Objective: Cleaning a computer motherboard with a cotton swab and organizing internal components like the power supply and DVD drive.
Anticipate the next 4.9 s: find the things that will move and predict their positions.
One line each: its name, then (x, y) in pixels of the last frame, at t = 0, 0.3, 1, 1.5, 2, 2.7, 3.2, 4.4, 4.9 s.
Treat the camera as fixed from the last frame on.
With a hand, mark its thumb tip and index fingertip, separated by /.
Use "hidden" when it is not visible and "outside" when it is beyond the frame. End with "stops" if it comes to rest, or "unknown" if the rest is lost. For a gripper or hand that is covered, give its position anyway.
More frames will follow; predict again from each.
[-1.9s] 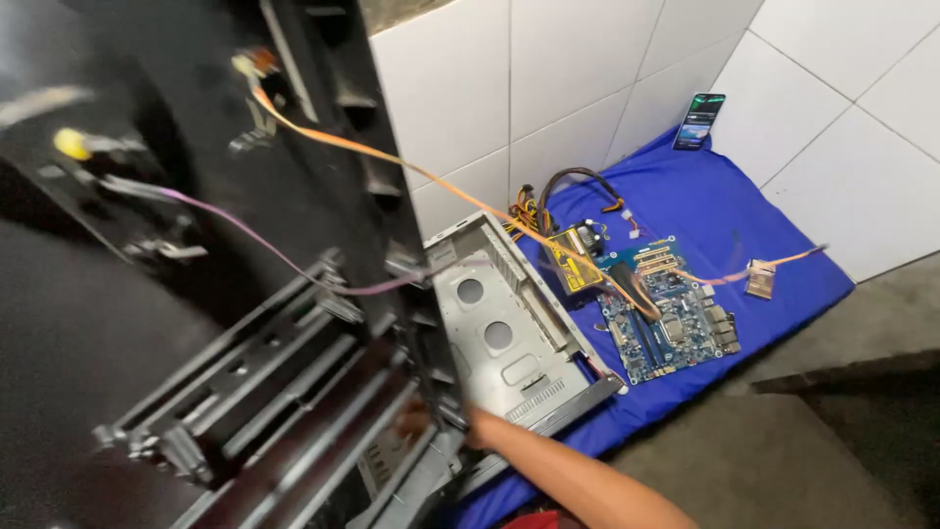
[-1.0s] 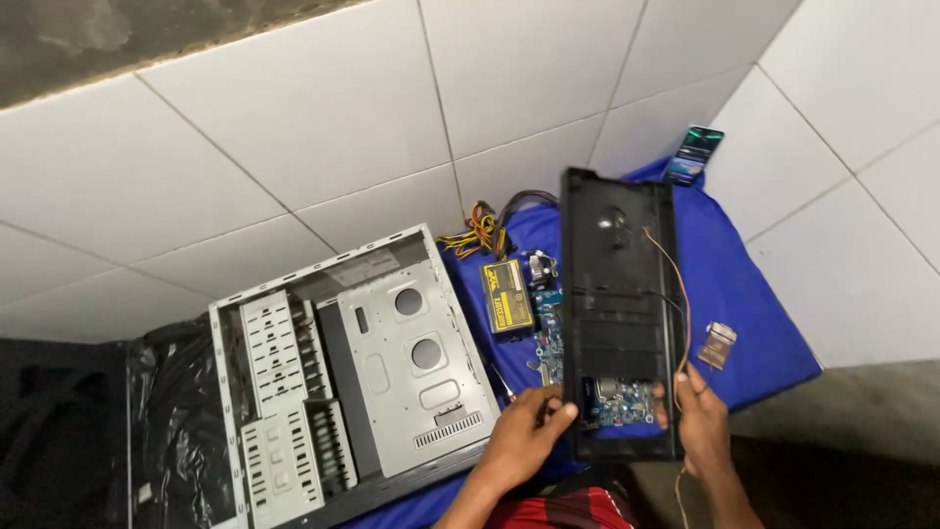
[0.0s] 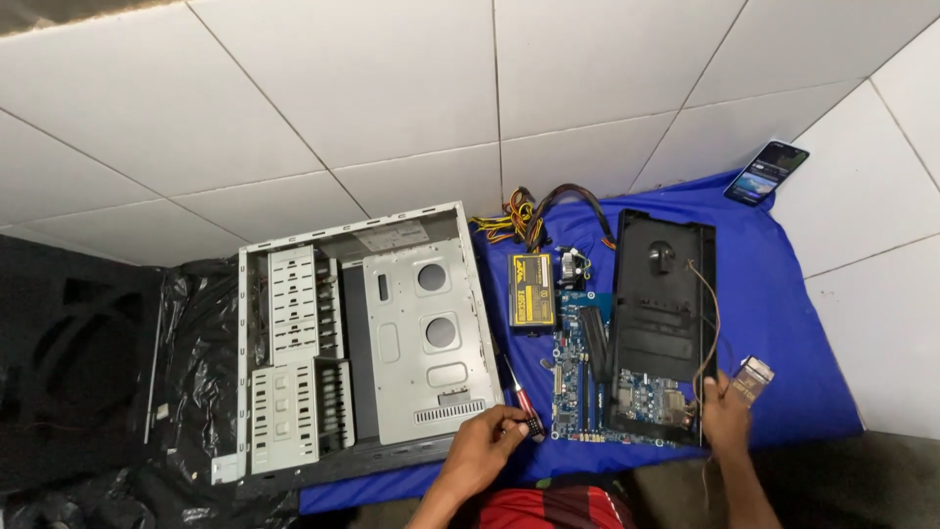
black plastic case front panel: (661, 323) (665, 304) (662, 305) (662, 305) (662, 305) (662, 305) (662, 305) hidden hidden
silver DVD drive: (228, 469) (228, 469) (193, 476) (178, 477) (148, 428) (605, 331) (588, 306) (462, 340) hidden
open metal computer case: (364, 350) (364, 350) (364, 350) (354, 343) (359, 329) (359, 329) (359, 329) (394, 338) (380, 326)
left hand: (524, 429)/(526, 419) (506, 432)/(511, 421) (188, 503)/(202, 446) (168, 504)/(169, 469) (204, 472)/(205, 428) (577, 379)/(559, 354) (584, 353)/(561, 341) (241, 431)/(256, 428) (247, 426)/(275, 426)
right hand: (710, 380)/(710, 365) (707, 359)/(718, 342) (424, 382)/(426, 351) (354, 413)/(349, 387) (214, 464)/(263, 396) (615, 336)/(645, 346) (605, 306)/(625, 314) (263, 377)/(285, 379) (238, 357)/(252, 384)

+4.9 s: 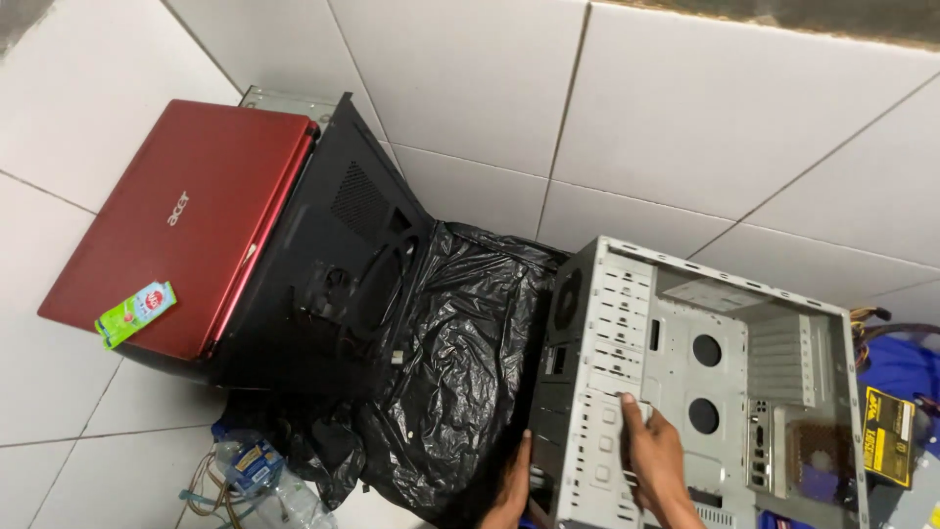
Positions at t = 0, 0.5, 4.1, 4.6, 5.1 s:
open metal computer case: (698, 397) (596, 364) (510, 376) stops
black and yellow power supply: (887, 438) (887, 438) (887, 438) (866, 431) (786, 370)
left hand: (525, 434)/(524, 436) (421, 442)/(429, 462) unknown
right hand: (628, 394)/(625, 425) (594, 407)/(571, 404) (796, 528)/(820, 522) (850, 440)/(918, 422) (779, 379)/(831, 368)

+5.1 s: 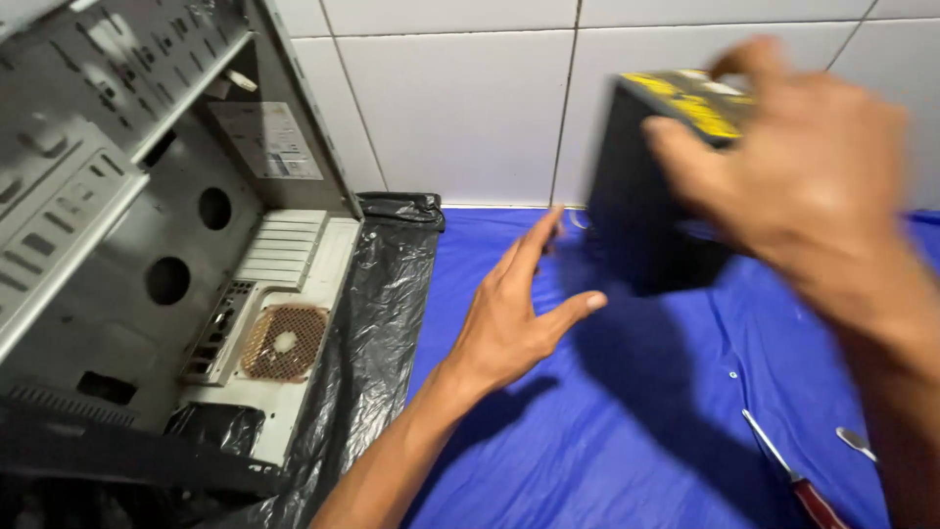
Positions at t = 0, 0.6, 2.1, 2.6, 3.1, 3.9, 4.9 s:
silver DVD drive: outside outside (801, 244) (362, 332) (334, 330) stops
black and yellow power supply: (683, 176) (385, 222) (378, 236) stops
blue motherboard: outside outside outside outside outside outside (879, 393)
square CPU chip: outside outside outside outside outside outside (929, 425)
left hand: (598, 301)/(558, 210) (401, 273)/(359, 220) (728, 332)/(696, 249) (372, 381)/(324, 338) unknown
right hand: (653, 129)/(722, 81) (372, 260)/(405, 216) (841, 314)/(894, 276) (435, 352)/(436, 315) (928, 415)/(934, 377) outside outside

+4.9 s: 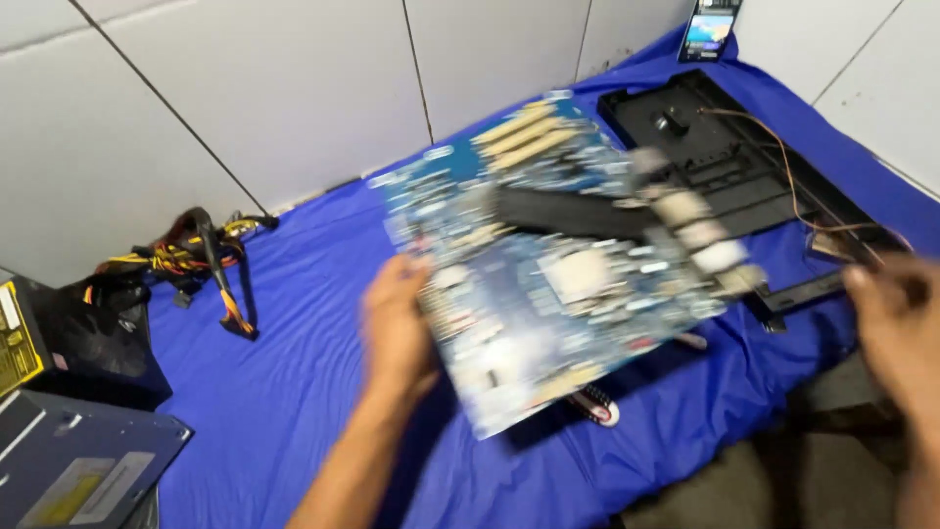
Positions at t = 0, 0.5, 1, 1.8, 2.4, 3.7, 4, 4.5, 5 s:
black plastic case front panel: (742, 188) (653, 191) stops
blue motherboard: (551, 264) (323, 340) (366, 380) (366, 398) (361, 392) (376, 385) (397, 375) (377, 388) (375, 394)
black plastic drive bezel strip: (573, 215) (332, 296) (374, 340) (169, 324) stops
white and pink toothbrush: (548, 316) (548, 316) (548, 316) (565, 313) (440, 319) (427, 326) (439, 308) (416, 321) (506, 328)
square CPU chip: (579, 275) (352, 344) (366, 403) (349, 420) stops
left hand: (433, 271)/(437, 267) (228, 362)/(227, 369) (250, 377)/(267, 382) (259, 392)/(242, 438) (269, 377)/(243, 383) (267, 359)/(252, 380) (244, 335)/(253, 310) (277, 337)/(266, 314) (277, 390)/(254, 383)
right hand: (852, 271)/(874, 268) (769, 260)/(780, 223) (479, 247)/(470, 211) (587, 301)/(584, 291) (457, 339)/(460, 319) (437, 335)/(454, 319) (452, 322)/(465, 307) (429, 342)/(443, 322) (525, 350)/(540, 328)

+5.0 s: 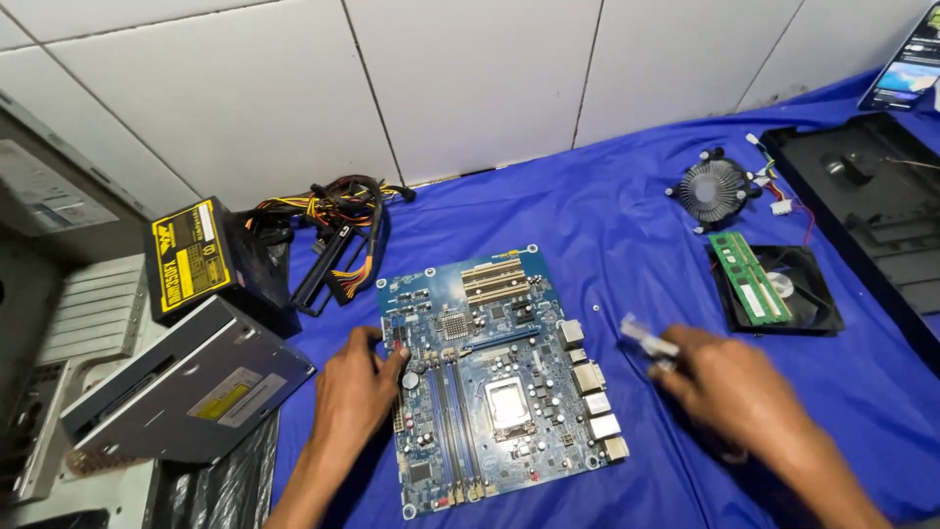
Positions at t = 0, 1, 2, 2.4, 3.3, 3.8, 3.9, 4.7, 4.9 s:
blue motherboard: (492, 379) (483, 370) (492, 372) (521, 364) stops
white and pink toothbrush: (658, 347) (772, 331) (584, 365) (619, 345) (566, 276) (551, 313) (546, 315) (552, 319) (554, 316)
left hand: (403, 351)/(381, 340) (400, 345)/(378, 342) (409, 345)/(385, 348) (435, 346)/(417, 366) (454, 365)/(435, 326) (460, 373)/(456, 350) (470, 394)/(488, 375) (519, 397)/(515, 394) (540, 460)/(530, 479)
right hand: (656, 374)/(675, 355) (741, 333)/(744, 332) (571, 369)/(602, 345) (596, 358)/(619, 330) (607, 296)/(577, 264) (570, 314)/(569, 300) stops

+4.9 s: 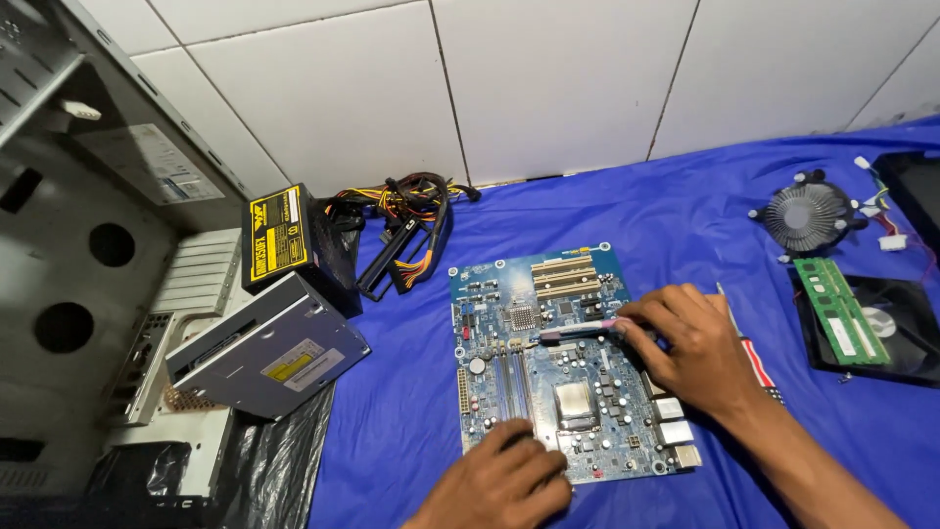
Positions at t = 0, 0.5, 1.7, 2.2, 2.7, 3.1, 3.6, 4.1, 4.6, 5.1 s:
white and pink toothbrush: (599, 329) (610, 336) (611, 377) (606, 375) (608, 369) (555, 349) (557, 385) (553, 360) (548, 347) (561, 329)
square CPU chip: (573, 398) (569, 398) (441, 339) stops
left hand: (565, 469)/(553, 486) (567, 414)/(554, 388) (442, 360)/(447, 317) (447, 355)/(454, 317) stops
right hand: (618, 326)/(621, 320) (627, 324)/(635, 321) (619, 367)/(638, 363) (616, 374)/(628, 371) (620, 368)/(633, 365) (573, 360)/(571, 352) (576, 386)/(576, 384) (576, 368)/(575, 357) (585, 357)/(565, 341) (601, 336)/(586, 325)

